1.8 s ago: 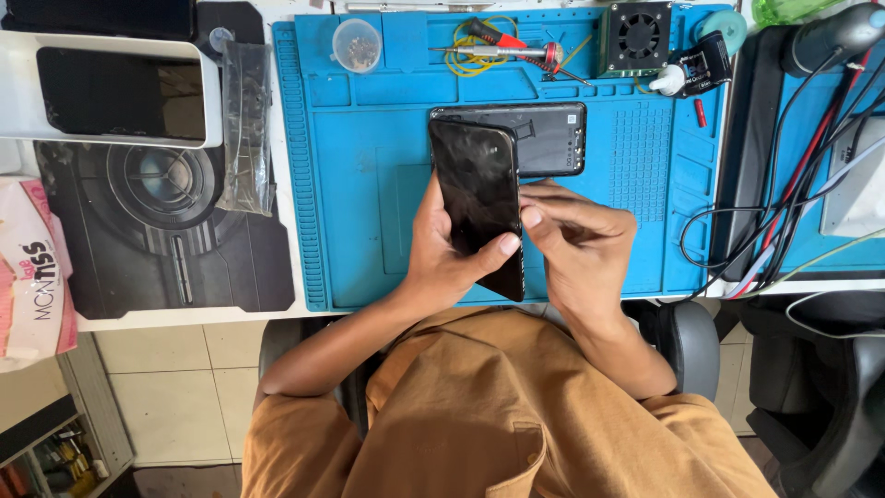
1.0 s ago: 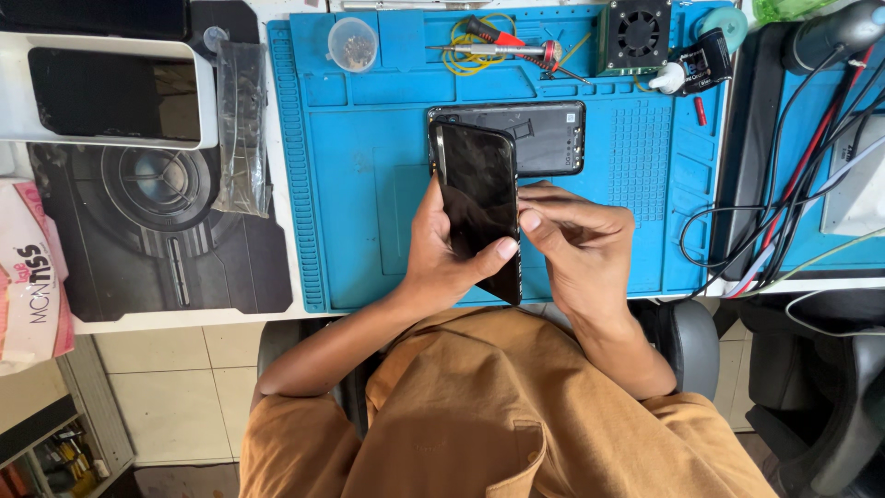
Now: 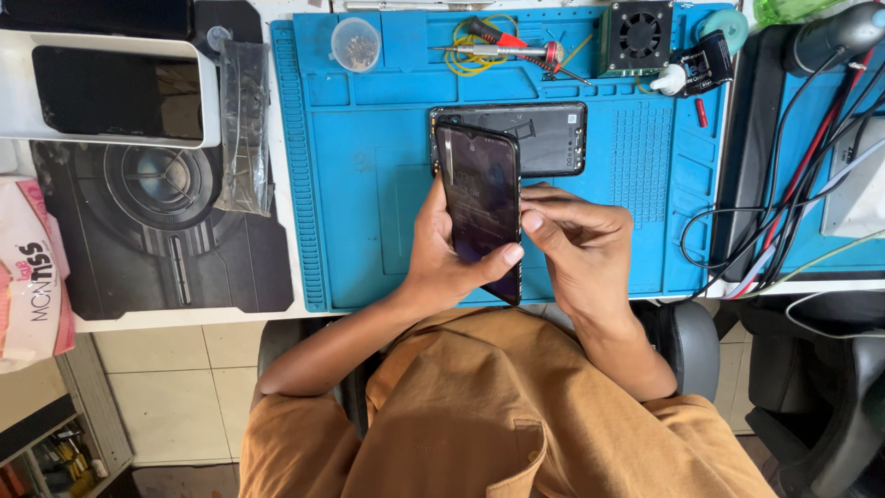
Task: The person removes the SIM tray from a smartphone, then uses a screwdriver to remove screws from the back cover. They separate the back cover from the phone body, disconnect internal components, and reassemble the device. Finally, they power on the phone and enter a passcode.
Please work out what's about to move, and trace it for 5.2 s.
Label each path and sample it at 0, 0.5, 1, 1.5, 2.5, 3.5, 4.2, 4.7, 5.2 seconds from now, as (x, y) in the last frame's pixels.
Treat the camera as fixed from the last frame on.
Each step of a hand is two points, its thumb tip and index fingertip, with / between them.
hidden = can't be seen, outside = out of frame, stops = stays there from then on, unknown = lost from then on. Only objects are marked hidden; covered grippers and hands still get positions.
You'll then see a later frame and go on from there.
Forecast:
black touchscreen smartphone: (481, 208) (484, 209) (488, 214) (505, 213) (503, 215) (508, 212) (505, 212) (521, 204) (517, 201)
left hand: (518, 252)/(492, 176) (523, 265)/(495, 176) (525, 268)/(468, 151) (508, 235)/(479, 155) (461, 202)/(474, 158) (491, 216)/(477, 155) (514, 254)/(472, 149) (501, 261)/(473, 145) (496, 265)/(463, 143)
right hand: (526, 220)/(523, 206) (528, 223)/(527, 209) (534, 214)/(534, 198) (578, 205)/(560, 184) (568, 200)/(554, 179) (576, 197)/(559, 170) (573, 201)/(557, 171) (584, 195)/(568, 160) (561, 231)/(563, 156)

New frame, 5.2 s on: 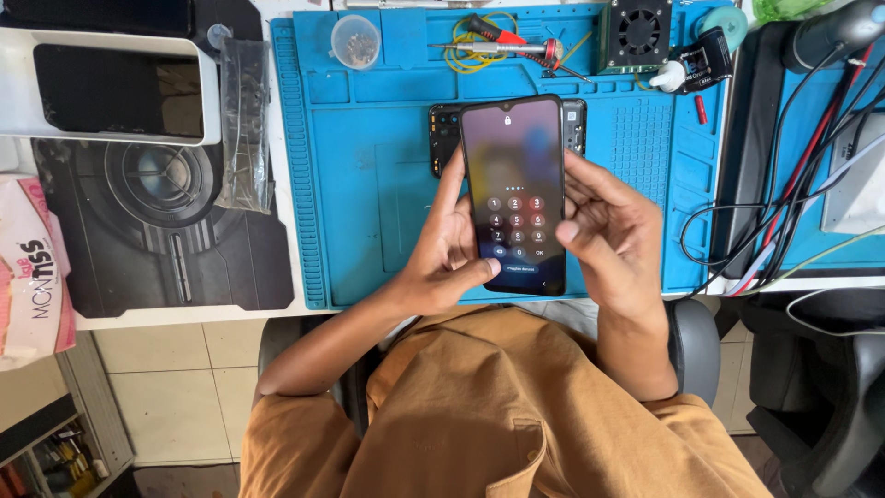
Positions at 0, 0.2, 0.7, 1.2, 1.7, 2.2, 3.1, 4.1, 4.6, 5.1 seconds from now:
black touchscreen smartphone: (516, 198) (515, 195) (511, 193) (503, 194) (505, 194) (496, 209) (519, 233) stops
left hand: (494, 262)/(461, 140) (496, 260)/(459, 140) (496, 243)/(459, 139) (474, 217)/(462, 135) (503, 250)/(459, 135) (532, 276)/(478, 140) (538, 303)/(510, 160) stops
right hand: (560, 227)/(561, 152) (555, 245)/(559, 148) (542, 247)/(555, 146) (523, 253)/(551, 153) (533, 254)/(551, 154) (541, 224)/(540, 164) (553, 248)/(533, 157) (550, 252)/(535, 172) stops

